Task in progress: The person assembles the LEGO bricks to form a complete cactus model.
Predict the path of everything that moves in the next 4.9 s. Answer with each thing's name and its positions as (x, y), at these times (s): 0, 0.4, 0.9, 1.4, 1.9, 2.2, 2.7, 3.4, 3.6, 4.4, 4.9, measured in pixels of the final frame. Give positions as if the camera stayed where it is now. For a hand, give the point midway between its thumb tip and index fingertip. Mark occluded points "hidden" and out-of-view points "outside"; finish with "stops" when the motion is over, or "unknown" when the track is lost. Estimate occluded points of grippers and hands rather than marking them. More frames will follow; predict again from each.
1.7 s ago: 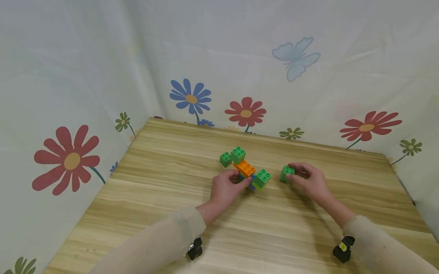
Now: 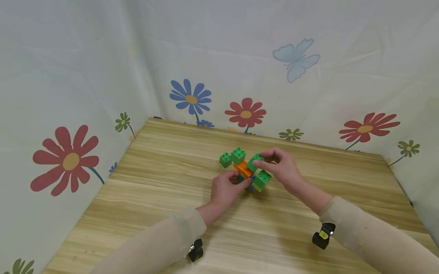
right hand: (253, 159) (251, 161) (249, 161) (248, 164) (243, 162) (243, 164) (243, 165) (246, 162) stops

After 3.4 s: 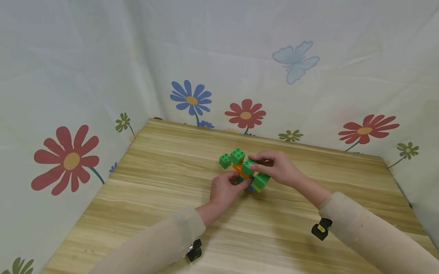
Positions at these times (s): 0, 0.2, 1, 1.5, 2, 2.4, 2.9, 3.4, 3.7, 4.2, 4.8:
left hand: (243, 177) (243, 177) (242, 177) (242, 177) (243, 177) (243, 177) (243, 177) (243, 177) (236, 178) (222, 166) (222, 158)
right hand: (245, 162) (245, 163) (246, 163) (246, 162) (255, 164) (259, 173) (256, 181) stops

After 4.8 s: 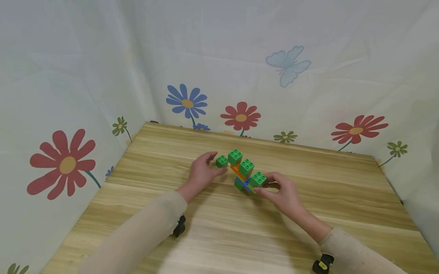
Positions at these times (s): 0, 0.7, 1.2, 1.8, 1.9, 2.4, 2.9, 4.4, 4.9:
small green LEGO brick: (222, 161) (221, 160) (216, 153) (233, 148) (237, 151) (248, 155) (248, 156) stops
left hand: (218, 160) (217, 161) (211, 152) (228, 150) (232, 151) (243, 155) (244, 154) (244, 157) (243, 158)

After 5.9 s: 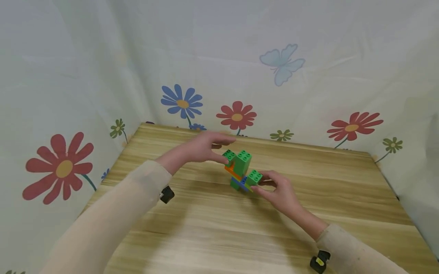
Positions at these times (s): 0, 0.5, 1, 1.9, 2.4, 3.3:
tall green LEGO brick: (241, 168) (241, 167) (240, 167) (242, 165) (244, 160) (243, 160)
small green LEGO brick: (244, 158) (244, 157) (244, 156) (244, 153) stops
left hand: (228, 151) (223, 153) (223, 156) (222, 158) (222, 157) (224, 161)
right hand: (248, 181) (249, 180) (250, 183) (253, 178) (257, 170) (256, 167)

